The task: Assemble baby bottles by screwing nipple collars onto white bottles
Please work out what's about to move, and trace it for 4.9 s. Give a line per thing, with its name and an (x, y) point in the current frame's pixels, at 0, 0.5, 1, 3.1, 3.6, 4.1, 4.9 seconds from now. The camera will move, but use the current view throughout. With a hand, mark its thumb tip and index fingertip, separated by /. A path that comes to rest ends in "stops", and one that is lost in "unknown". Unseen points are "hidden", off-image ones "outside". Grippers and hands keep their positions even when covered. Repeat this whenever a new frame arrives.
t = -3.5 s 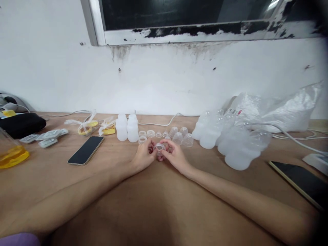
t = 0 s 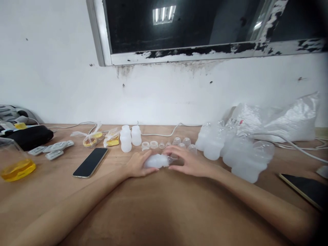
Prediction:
clear collar with nipple: (167, 161) (167, 159) (168, 164) (166, 153) (165, 155) (171, 154) hidden
white baby bottle: (155, 162) (156, 160) (158, 165) (154, 158) (153, 159) (157, 160) (224, 157)
clear dome cap: (192, 150) (192, 150) (192, 150) (173, 151) (169, 153) (176, 152) (233, 136)
left hand: (158, 170)/(157, 155) (160, 170)/(159, 154) (159, 173)/(160, 158) (156, 166)/(155, 152) (156, 167)/(154, 153) (155, 167)/(156, 148) (154, 163)/(158, 150)
right hand: (169, 165)/(163, 153) (167, 166)/(164, 156) (164, 166)/(169, 167) (172, 158)/(165, 146) (170, 160)/(163, 147) (176, 161)/(167, 147) (225, 143)/(232, 137)

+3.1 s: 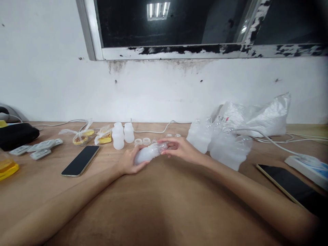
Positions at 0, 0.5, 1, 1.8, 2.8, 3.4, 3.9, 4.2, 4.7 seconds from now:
clear collar with nipple: (157, 149) (156, 151) (161, 149) hidden (216, 138) (216, 138) hidden hidden hidden
white baby bottle: (146, 154) (145, 155) (148, 156) (210, 151) stops
clear dome cap: (163, 146) (160, 149) (166, 147) (218, 131) (218, 133) (218, 133) hidden hidden hidden
translucent screw collar: (138, 147) (138, 147) (138, 147) (138, 147) (138, 147) (138, 147) (140, 149) (141, 151) (150, 148)
clear silicone nipple: (162, 146) (162, 146) (162, 146) (162, 146) (162, 146) (162, 146) (162, 145) (156, 150) (155, 158)
left hand: (147, 162)/(147, 148) (147, 163)/(146, 149) (147, 162)/(147, 144) (146, 159)/(149, 146) (145, 190)/(153, 168) (143, 167)/(144, 152) (142, 152)/(139, 147) (144, 151)/(139, 148) (151, 151)/(149, 145)
right hand: (162, 153)/(156, 142) (161, 156)/(155, 143) (165, 155)/(157, 143) (211, 138)/(217, 133) (163, 184)/(155, 166) (160, 162)/(160, 148) (162, 147)/(162, 146) (159, 151)/(158, 149) (157, 160)/(154, 155)

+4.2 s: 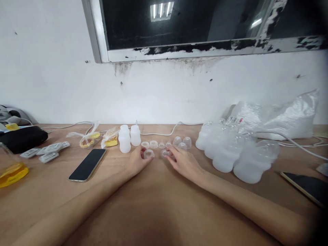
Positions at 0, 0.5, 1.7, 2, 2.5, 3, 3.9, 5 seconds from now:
translucent screw collar: (149, 154) (159, 153) (165, 159) (165, 162) (164, 164) (165, 159) stops
clear silicone nipple: (166, 154) (164, 163) (165, 159) (165, 160) (164, 162) (164, 156) stops
left hand: (152, 155)/(147, 151) (161, 155)/(157, 149) (167, 166)/(165, 153) (163, 159)/(163, 156) (162, 160)/(160, 159) (163, 162)/(160, 159) (159, 162)/(159, 159) (158, 163)/(158, 161)
right hand: (168, 155)/(168, 153) (166, 165)/(163, 160) (167, 157)/(164, 153) (166, 159)/(164, 156) (164, 160)/(163, 158) (166, 160)/(168, 158) stops

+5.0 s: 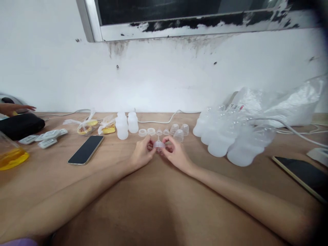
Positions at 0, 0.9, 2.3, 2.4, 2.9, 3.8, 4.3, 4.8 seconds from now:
white baby bottle: (122, 127) (122, 127) (122, 125) (122, 124) (152, 143) (152, 148) stops
translucent screw collar: (159, 145) (159, 146) (162, 141) (163, 139) (166, 141) (165, 147) (164, 145) (164, 144)
clear silicone nipple: (159, 141) (159, 142) (165, 140) (167, 139) (171, 141) (169, 146) (169, 144) (170, 143)
left hand: (155, 148)/(154, 146) (158, 144)/(156, 145) (127, 126)/(115, 120) (129, 126)/(119, 118) (155, 152)/(152, 138) (155, 156)/(153, 143) stops
right hand: (161, 147)/(163, 145) (160, 144)/(163, 145) (163, 144)/(162, 138) (165, 144)/(164, 136) (167, 149)/(166, 136) (162, 148)/(166, 149) (165, 150)/(161, 140) (167, 153)/(159, 136)

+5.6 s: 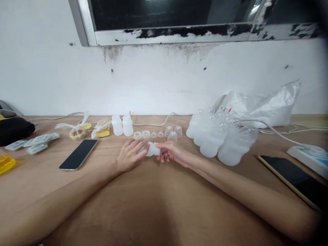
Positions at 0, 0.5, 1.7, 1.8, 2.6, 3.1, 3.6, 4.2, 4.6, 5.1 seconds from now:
white baby bottle: (149, 149) (144, 143) (144, 144) (144, 145) (145, 148) (144, 148) (182, 136) (189, 134) stops
clear dome cap: (172, 137) (172, 137) (165, 135) (164, 136) (161, 141) (160, 140) (190, 121) (195, 118) stops
translucent screw collar: (157, 150) (155, 139) (156, 140) (156, 140) (156, 144) (155, 143) (188, 126) (193, 123) stops
clear silicone nipple: (161, 150) (160, 136) (161, 137) (161, 138) hidden hidden hidden hidden hidden hidden
left hand: (146, 152)/(148, 148) (148, 150)/(144, 139) (149, 152)/(146, 140) (149, 152)/(146, 140) (150, 155)/(147, 143) (150, 155)/(146, 143) (151, 157)/(151, 143) (151, 155)/(152, 145) (153, 170)/(158, 150) unknown
right hand: (155, 144)/(155, 153) (168, 133)/(169, 130) (166, 140)/(161, 131) (165, 141)/(160, 132) (162, 147)/(155, 135) (159, 148)/(154, 135) (187, 124)/(188, 118) (191, 121)/(195, 115) (172, 129)/(170, 118) unknown

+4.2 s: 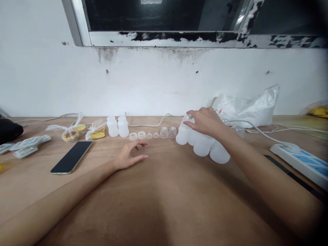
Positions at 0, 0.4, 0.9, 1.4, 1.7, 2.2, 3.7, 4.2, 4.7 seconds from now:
translucent screw collar: (141, 135) (141, 135) (141, 135) (141, 135) (142, 135) (141, 134) (150, 149) (148, 153) (150, 147)
clear silicone nipple: (150, 135) (150, 135) (150, 135) (150, 135) (149, 135) (153, 138) (151, 149) (149, 152) (150, 149)
left hand: (147, 156)/(147, 146) (149, 170)/(153, 150) unknown
right hand: (185, 122)/(188, 116) (166, 130)/(164, 119) unknown

